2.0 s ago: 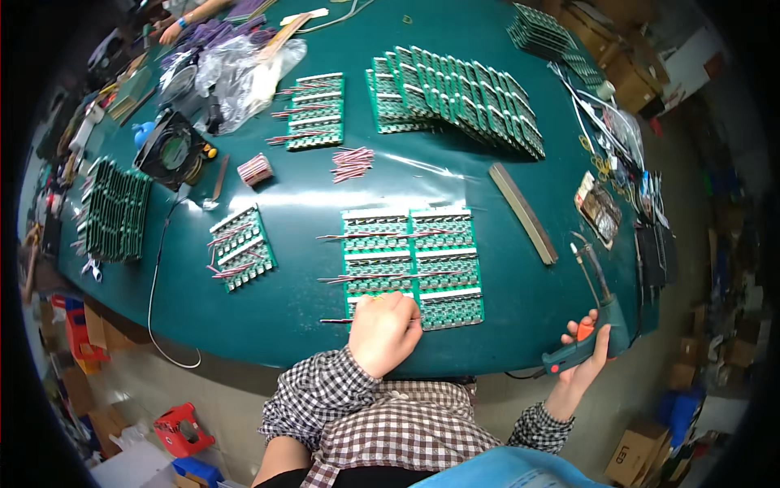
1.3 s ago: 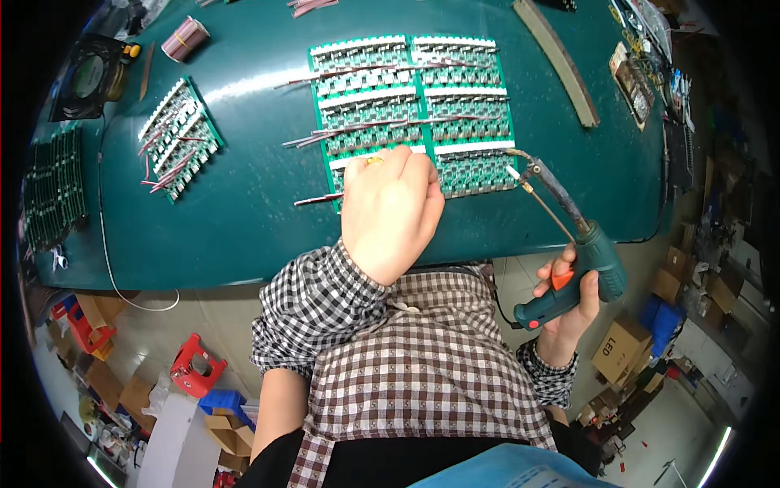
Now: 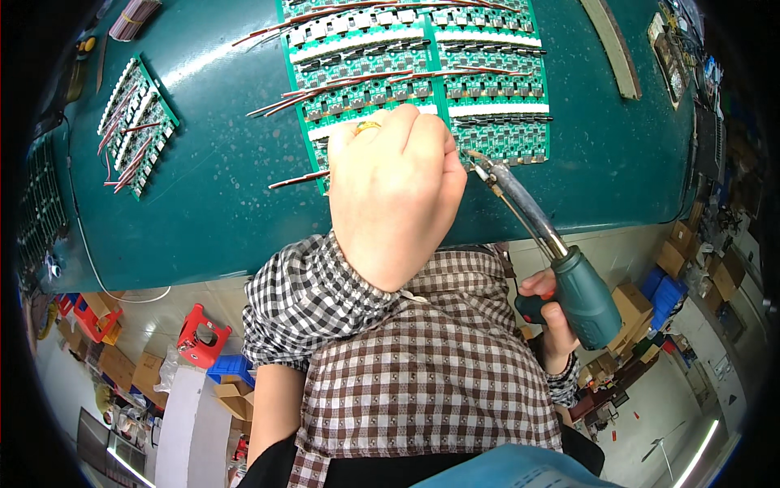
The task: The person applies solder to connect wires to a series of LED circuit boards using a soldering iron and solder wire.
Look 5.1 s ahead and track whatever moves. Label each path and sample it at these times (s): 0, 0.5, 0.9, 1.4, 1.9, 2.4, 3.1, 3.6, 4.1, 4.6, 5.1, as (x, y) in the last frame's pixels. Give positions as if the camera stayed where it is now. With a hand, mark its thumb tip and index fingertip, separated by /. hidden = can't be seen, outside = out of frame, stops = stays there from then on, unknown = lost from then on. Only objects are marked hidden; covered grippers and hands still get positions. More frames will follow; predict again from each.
green soldering gun: (579, 287) (578, 286) (577, 286) (576, 286) (579, 288) (596, 274) (605, 232) (625, 200) (623, 166) (625, 166) (635, 186)
short red and white wire: hidden hidden hidden hidden hidden hidden hidden hidden hidden outside (345, 78)
right hand: (545, 307)/(542, 278) (529, 307)/(544, 269) (531, 304)/(539, 273) (529, 304)/(539, 273) (531, 307)/(544, 272) (568, 297)/(557, 262) (602, 264)/(564, 223) (627, 225)/(588, 192) (630, 178)/(592, 153) (630, 182)/(593, 156) (645, 200)/(605, 169)

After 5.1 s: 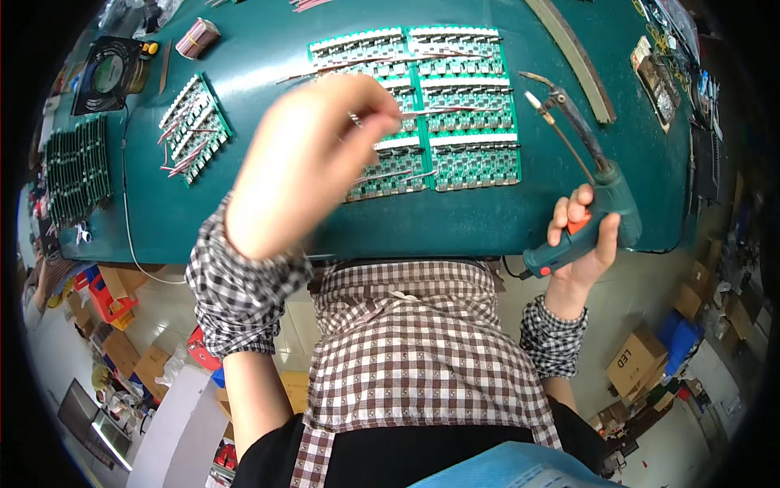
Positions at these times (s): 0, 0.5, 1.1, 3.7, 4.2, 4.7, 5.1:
green soldering gun: (612, 205) (618, 263) (603, 274) (579, 282) stops
short red and white wire: (356, 120) (401, 147) (442, 176) hidden hidden hidden hidden
left hand: (387, 122)/(383, 116) (432, 177)/(427, 172) (440, 175)/(436, 171) stops
right hand: (622, 217)/(582, 193) (621, 285)/(592, 243) (587, 297)/(579, 252) (544, 307)/(546, 285) (542, 303)/(547, 278) (548, 303)/(546, 284) (544, 308)/(550, 276)

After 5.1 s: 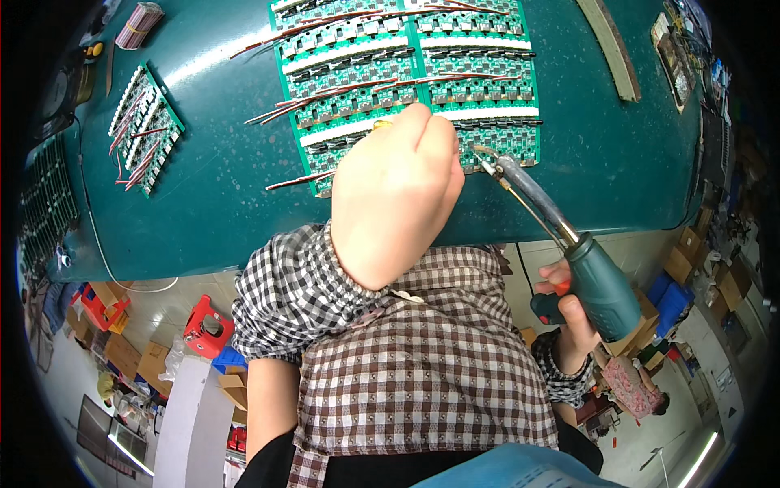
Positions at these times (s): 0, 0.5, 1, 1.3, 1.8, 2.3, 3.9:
right hand: (558, 302)/(561, 262) (555, 306)/(565, 262) (553, 305)/(562, 269) (554, 306)/(562, 272) (554, 304)/(559, 276) (557, 304)/(558, 279) (557, 299)/(556, 272)

